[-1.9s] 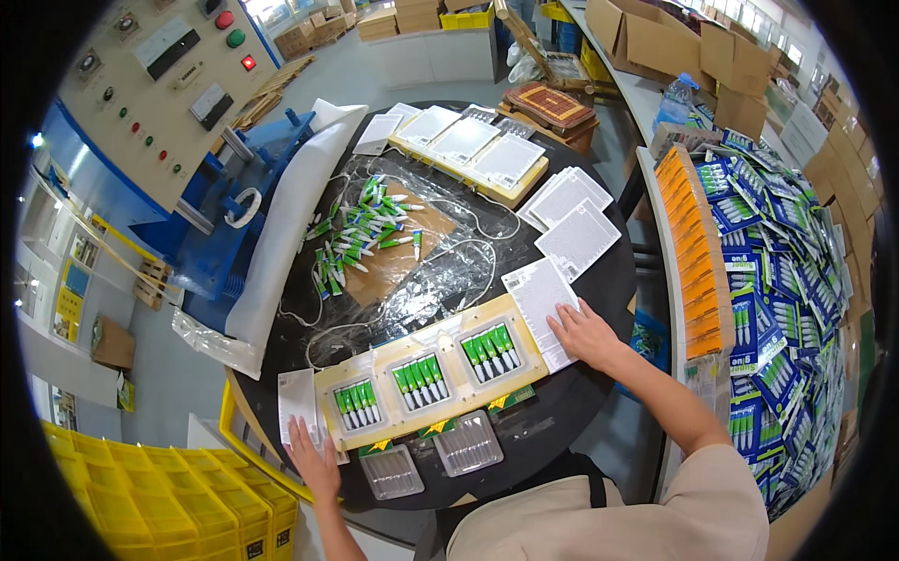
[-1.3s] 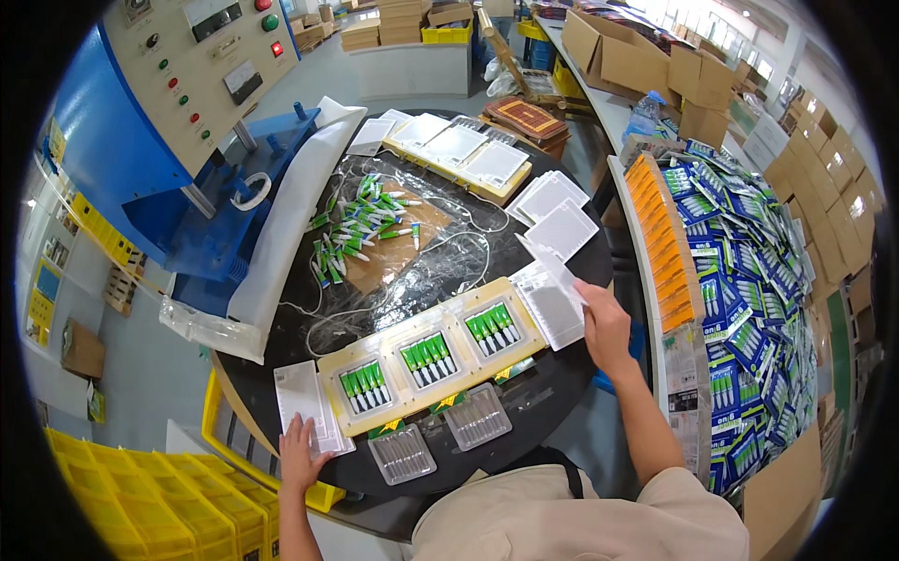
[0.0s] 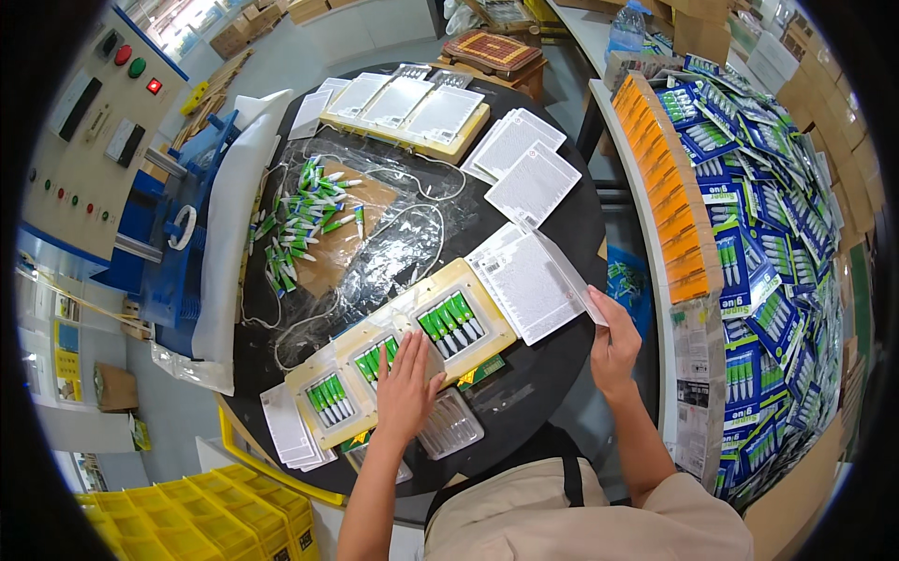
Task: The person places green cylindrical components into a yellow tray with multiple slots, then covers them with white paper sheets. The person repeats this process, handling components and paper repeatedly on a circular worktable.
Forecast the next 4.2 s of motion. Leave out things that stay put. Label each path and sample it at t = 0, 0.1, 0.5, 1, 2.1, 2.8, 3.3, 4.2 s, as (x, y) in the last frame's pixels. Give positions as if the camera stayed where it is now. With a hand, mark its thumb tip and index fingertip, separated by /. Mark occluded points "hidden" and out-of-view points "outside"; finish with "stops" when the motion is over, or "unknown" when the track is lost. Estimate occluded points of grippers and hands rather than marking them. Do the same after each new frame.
white backing card: (566, 273) (566, 270) (559, 275) (459, 319) (450, 331) (450, 331) (450, 331) (452, 325)
white backing card: (523, 285) (523, 285) (523, 285) (523, 285) (540, 283) (403, 362) (399, 368) (395, 360)
white backing card: (285, 421) (285, 421) (285, 421) (285, 421) (290, 420) (294, 431) (334, 407) (444, 120)
left hand: (442, 375)/(423, 337) (442, 373)/(423, 333) (438, 389)/(416, 352) (366, 438)/(348, 416) (331, 457)/(313, 437) (326, 463)/(321, 451) (370, 445)/(367, 429) (426, 410)/(425, 379)
right hand: (602, 315)/(595, 291) (601, 314)/(593, 288) (594, 316)/(584, 290) (512, 346)/(491, 330) (572, 314)/(559, 295) (431, 409)/(415, 388) (439, 391)/(425, 355) (446, 349)/(438, 315)

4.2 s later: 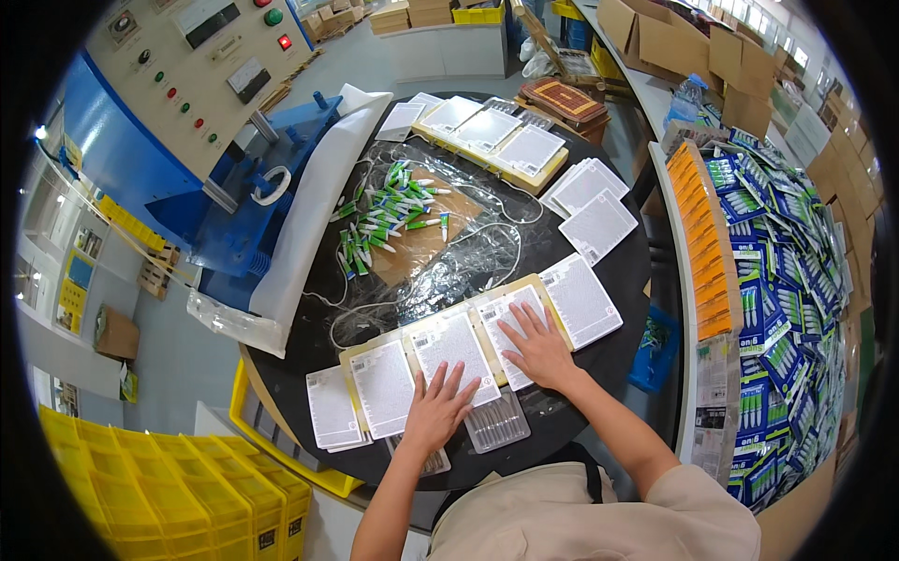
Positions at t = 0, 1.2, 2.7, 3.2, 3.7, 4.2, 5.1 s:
white backing card: (515, 331) (455, 118) stops
white backing card: (452, 358) (492, 134) stops
round black rotary worktable: (449, 266) (436, 251) (451, 264) (461, 271) stops
sealed glue blister pack: (487, 129) (487, 129) (442, 346) (506, 325) (495, 316) (728, 265) hidden
sealed glue blister pack: (530, 150) (530, 150) (530, 150) (483, 373) (455, 361) (772, 279) hidden
sealed glue blister pack: (451, 115) (451, 115) (451, 115) (451, 115) (534, 326) (736, 274) hidden
left hand: (472, 409)/(478, 379) (332, 504)/(349, 497) (299, 429)/(316, 421) (321, 458)/(325, 456) (416, 457)/(415, 452) (441, 467)/(440, 455) (438, 462)/(443, 457)
right hand: (503, 354)/(501, 322) (607, 392)/(603, 396) (439, 412)/(430, 387) (527, 393)/(529, 373) (510, 385)/(511, 361) (770, 313)/(768, 314) (515, 444)/(515, 439)

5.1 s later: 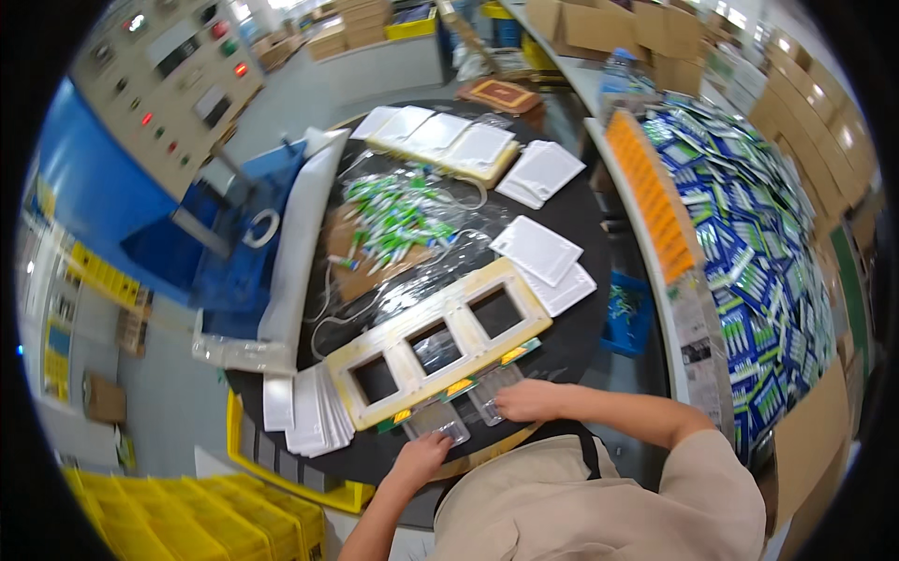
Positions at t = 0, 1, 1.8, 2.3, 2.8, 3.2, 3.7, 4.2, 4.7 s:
clear plastic blister tray: (437, 424) (372, 379) stops
clear plastic blister tray: (496, 394) (432, 346) stops
clear plastic blister tray: (496, 394) (435, 347) (494, 310) stops
left hand: (441, 452)/(445, 446) (392, 404)/(388, 403) (406, 394)/(388, 394) (400, 398)/(384, 396) (382, 419)/(373, 420) (466, 463)/(465, 456) (470, 457)/(458, 441) (465, 460)/(454, 439) (469, 463)/(456, 428)
right hand: (512, 418)/(511, 413) (453, 359)/(455, 360) (509, 329)/(513, 327) (422, 407)/(399, 386) (407, 417)/(394, 394) (372, 395)/(356, 369) (390, 393)/(377, 369) (445, 415)/(434, 403) (438, 370)/(427, 362)

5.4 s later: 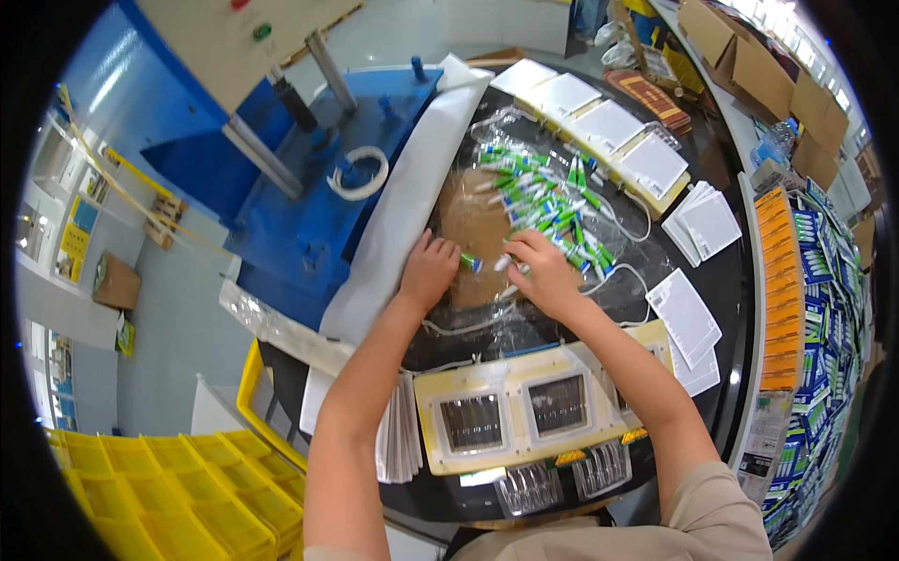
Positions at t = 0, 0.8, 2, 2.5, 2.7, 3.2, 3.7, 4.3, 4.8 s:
green glue tube: (465, 259) (458, 420) (452, 425) stops
green glue tube: (510, 257) (469, 423) stops
green glue tube: hidden (523, 287) (523, 287) (520, 317) (493, 414) (476, 422) stops
green glue tube: hidden hidden (511, 246) (511, 246) (513, 241) (455, 312) (416, 433) (427, 455) (460, 463)
green glue tube: hidden hidden hidden hidden hidden hidden (555, 263) (493, 428) (486, 420)
left hand: (446, 266)/(455, 247) (463, 440)/(453, 420) (481, 457)/(467, 428) (493, 268)/(486, 255) (505, 254)/(496, 245) (439, 318)/(434, 314) (394, 410)/(413, 414) (424, 452)/(426, 436) (461, 465)/(452, 458)
right hand: (512, 277)/(508, 265) (526, 363)/(515, 354) (506, 373)/(504, 356) (524, 329)/(517, 320) (504, 423)/(500, 409) (527, 354)/(527, 343) (545, 284)/(545, 278) (507, 439)/(501, 428) (494, 435)/(497, 420)

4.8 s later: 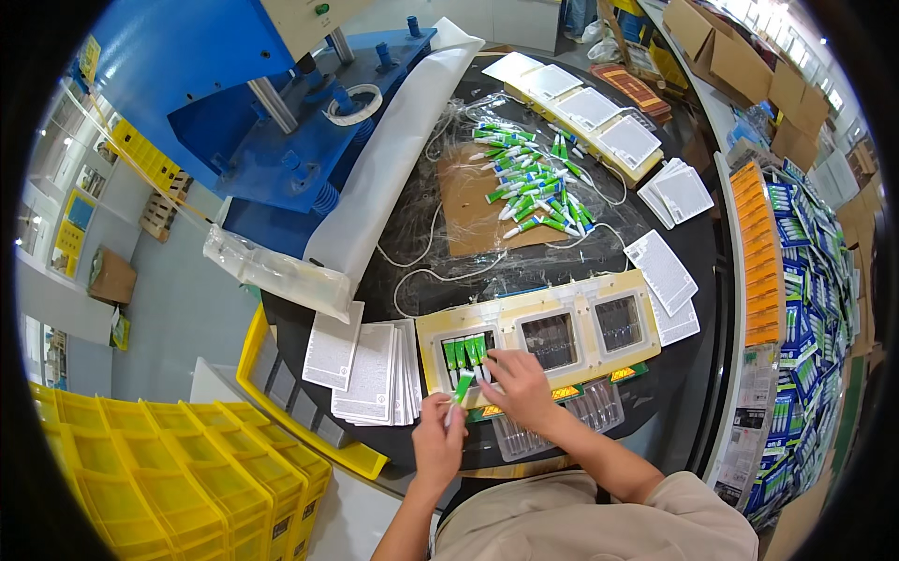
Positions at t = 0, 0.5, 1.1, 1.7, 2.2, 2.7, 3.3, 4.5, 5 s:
green glue tube: (459, 393) (492, 355) stops
green glue tube: (521, 227) (521, 227) (521, 227) (556, 237) (539, 338) stops
green glue tube: hidden hidden hidden (516, 226) (515, 240) (535, 355) (539, 334) stops
green glue tube: hidden hidden hidden hidden (553, 215) (554, 212) (563, 332) (553, 334) (550, 338)
left hand: (459, 406)/(451, 400) (497, 381)/(486, 365) (491, 396)/(482, 361) (496, 290)/(486, 273) (498, 258)/(492, 256) (527, 363)/(524, 353) (536, 376)/(540, 358) (548, 377)/(544, 360) (542, 379)/(536, 351)
right hand: (490, 376)/(492, 360) (507, 370)/(505, 353) (495, 375)/(491, 354) (565, 253)/(567, 246) (540, 368)/(537, 351) (555, 230)/(559, 225) (562, 338)/(561, 325) (553, 354)/(554, 338) (556, 330)/(556, 322)

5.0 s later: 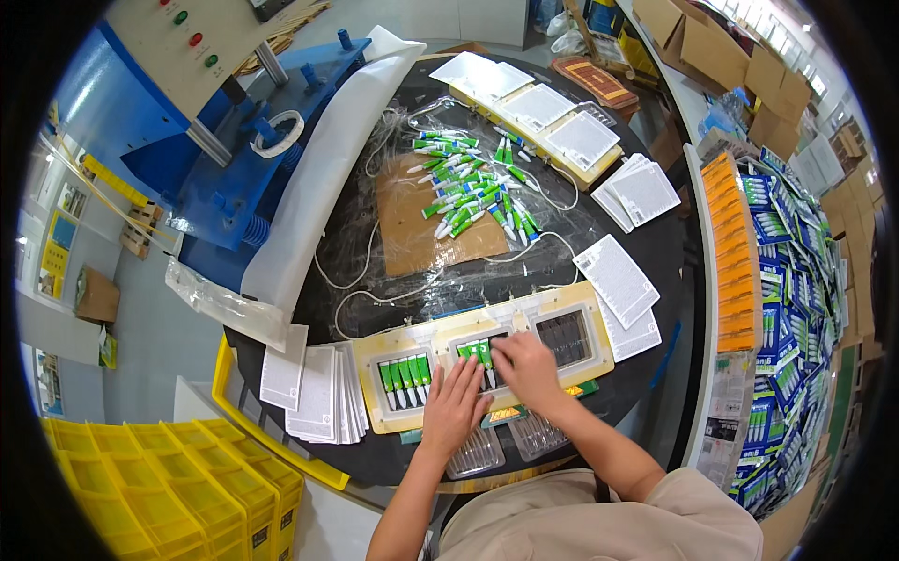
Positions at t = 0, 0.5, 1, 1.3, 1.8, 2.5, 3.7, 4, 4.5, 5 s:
green glue tube: hidden hidden hidden hidden (502, 221) (494, 225) (501, 348) stops
green glue tube: hidden hidden hidden hidden (446, 224) (439, 208) (496, 375) (507, 353) (502, 348) (507, 360)
left hand: (487, 396)/(479, 369) (487, 398)/(475, 367) (477, 397)/(466, 368) (484, 401)/(472, 367) (486, 405)/(475, 367) (454, 227)/(448, 218) (489, 394)/(490, 380) (511, 378)/(513, 363) (514, 388)/(504, 362) (516, 409)/(516, 392)
right hand: (498, 348)/(498, 339) (489, 370)/(484, 353) (488, 370)/(480, 351) (488, 371)/(481, 351) (524, 291)/(522, 283) (505, 237)/(510, 234) (527, 362)/(520, 351) (545, 353)/(539, 344) (521, 362)/(518, 349) (525, 218)/(536, 208)

